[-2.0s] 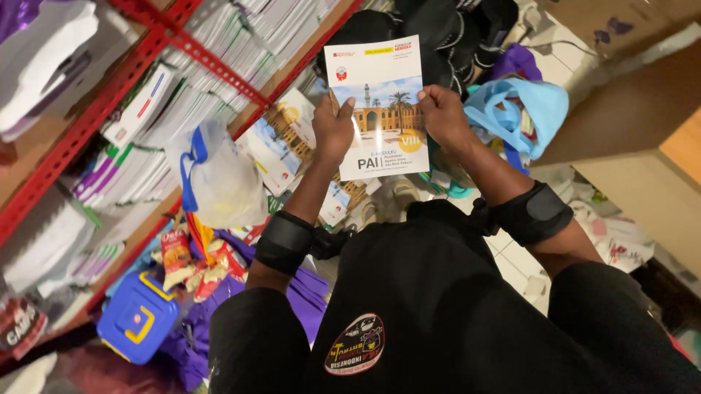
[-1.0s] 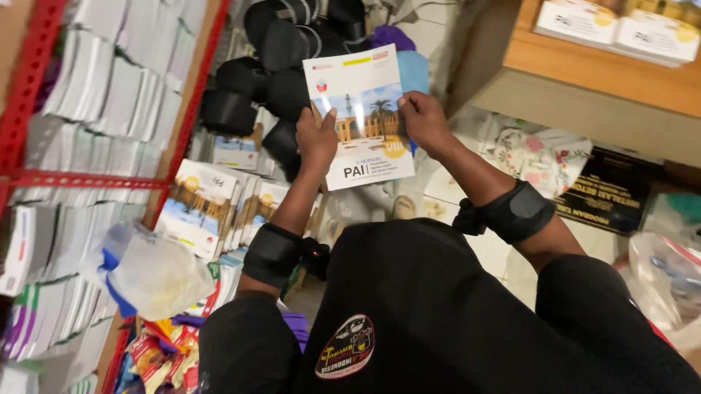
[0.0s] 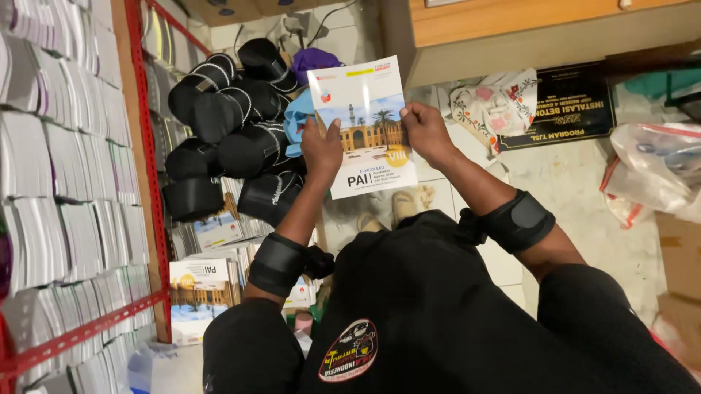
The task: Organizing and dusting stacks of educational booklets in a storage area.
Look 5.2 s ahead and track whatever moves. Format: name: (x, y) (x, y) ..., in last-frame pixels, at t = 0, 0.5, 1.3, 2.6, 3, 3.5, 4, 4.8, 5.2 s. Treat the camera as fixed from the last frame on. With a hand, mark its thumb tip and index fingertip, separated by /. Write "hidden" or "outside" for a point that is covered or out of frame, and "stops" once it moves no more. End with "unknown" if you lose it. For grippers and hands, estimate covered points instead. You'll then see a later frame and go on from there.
stack of white PAI booklets: (363, 127) (399, 109) (480, 84) (469, 61) (507, 48) (533, 40) (520, 30) (509, 6) outside
left hand: (338, 119)/(325, 116) (376, 106)/(363, 109) (458, 74)/(442, 77) (448, 51)/(433, 57) (482, 39)/(465, 45) (512, 36)/(491, 38) (500, 18)/(482, 18) outside outside
right hand: (401, 110)/(397, 119) (442, 97)/(436, 109) (524, 68)/(515, 80) (513, 48)/(501, 56) (553, 30)/(541, 42) (580, 18)/(567, 29) (564, 7)/(552, 20) outside outside

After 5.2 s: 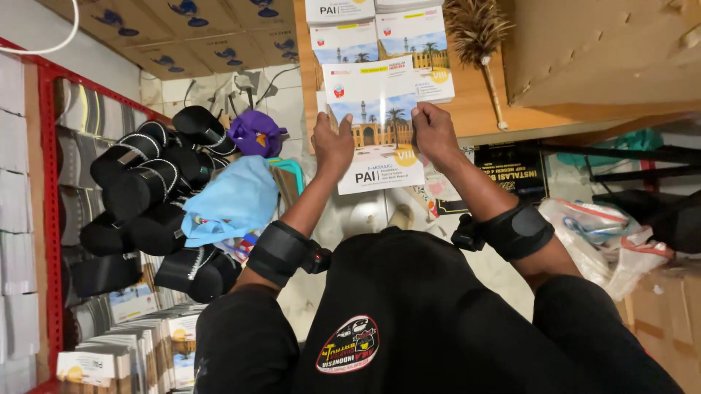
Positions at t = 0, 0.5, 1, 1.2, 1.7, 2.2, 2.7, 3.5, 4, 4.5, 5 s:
stack of white PAI booklets: (373, 125) (386, 113) (373, 100) (364, 96) (360, 81) (389, 38) (400, 19) (384, 0) (382, 1) outside outside
left hand: (350, 118)/(337, 119) (363, 104)/(349, 109) (350, 90)/(338, 93) (337, 86)/(322, 86) (335, 69)/(324, 71) (366, 32)/(360, 32) (387, 21)/(375, 6) (368, 4)/outside (365, 3)/outside outside outside
right hand: (412, 109)/(408, 120) (423, 95)/(418, 105) (410, 85)/(405, 93) (401, 80)/(396, 90) (398, 66)/(394, 79) (422, 25)/(417, 24) (432, 4)/(426, 5) outside outside outside (468, 8)/outside

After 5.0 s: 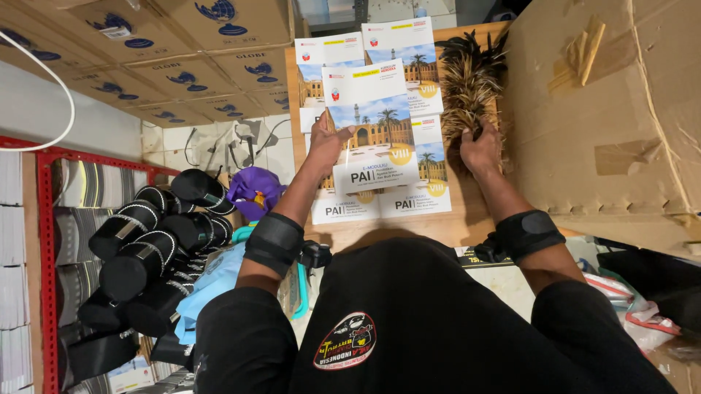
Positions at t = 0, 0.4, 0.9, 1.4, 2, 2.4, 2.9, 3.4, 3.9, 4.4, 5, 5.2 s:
brown feather duster: (472, 100) (473, 98) (473, 96) (435, 66) (423, 71) (377, 101) (418, 77) (368, 102) (393, 89) (366, 104) (396, 82) (401, 80)
right hand: (466, 130)/(485, 117) (468, 155)/(491, 132) (474, 149)/(483, 126) (449, 128)/(455, 103) (441, 126)/(444, 95) (415, 151)/(412, 122) (440, 138)/(440, 114) (414, 156)/(406, 127) (430, 144)/(430, 115) (416, 156)/(406, 130) (431, 141)/(432, 113) (433, 141)/(433, 116)

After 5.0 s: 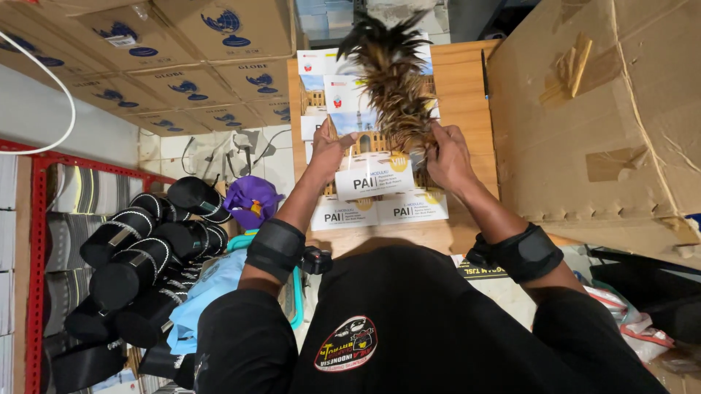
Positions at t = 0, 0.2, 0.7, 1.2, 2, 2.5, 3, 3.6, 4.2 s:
brown feather duster: (396, 95) (401, 94) (363, 122) (399, 97) (379, 107) (395, 94) (380, 110) (383, 106) (396, 99)
right hand: (433, 150)/(434, 123) (435, 149)/(435, 125) (413, 165)/(406, 141) (435, 149)/(437, 123) (423, 154)/(418, 127) (434, 150)/(430, 125) (425, 158)/(422, 131) (432, 159)/(423, 135) (438, 152)/(436, 125)

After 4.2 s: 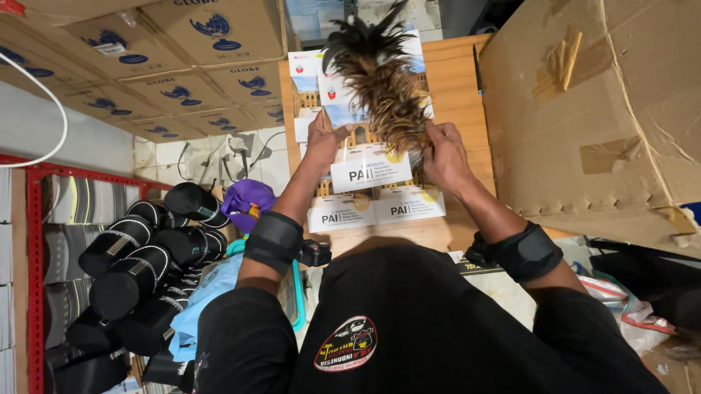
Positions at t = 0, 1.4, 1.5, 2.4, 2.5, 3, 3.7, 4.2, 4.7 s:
brown feather duster: (387, 96) (462, 90) (465, 91) (465, 103) (464, 103) (462, 107) (468, 110) stops
right hand: (430, 148)/(427, 121) (471, 137)/(481, 111) (471, 138)/(482, 110) (470, 143)/(476, 122) (467, 149)/(474, 126) (464, 148)/(471, 134) (445, 117)/(458, 97) (424, 105)/(426, 91) (408, 116)/(398, 119)

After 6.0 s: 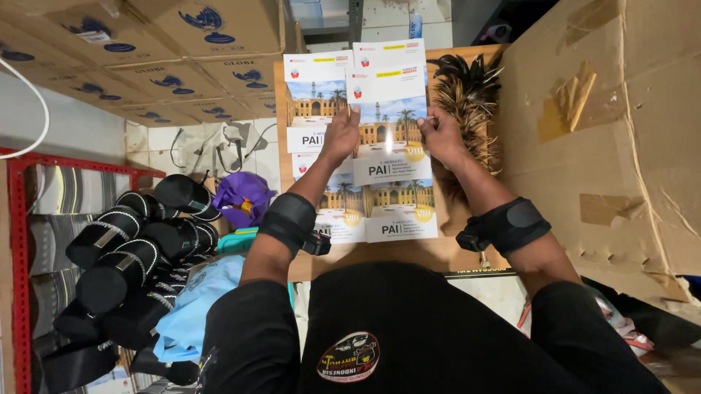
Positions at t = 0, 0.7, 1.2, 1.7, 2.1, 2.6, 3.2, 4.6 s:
stack of white PAI booklets: (389, 124) (393, 112) (396, 113) (397, 114) (397, 110) (395, 107) (394, 97) (394, 86)
left hand: (357, 104)/(353, 107) (364, 97)/(360, 104) (370, 105)/(362, 112) (367, 109)/(364, 111) (369, 107)/(362, 110) (368, 101)/(362, 107) (367, 93)/(362, 101) (367, 85)/(360, 93)
right hand: (418, 120)/(416, 115) (420, 109)/(419, 105) (426, 104)/(427, 102) (426, 109)/(428, 101) (428, 108)/(428, 99) (425, 103)/(427, 94) (424, 97)/(426, 89) (425, 88)/(427, 84)

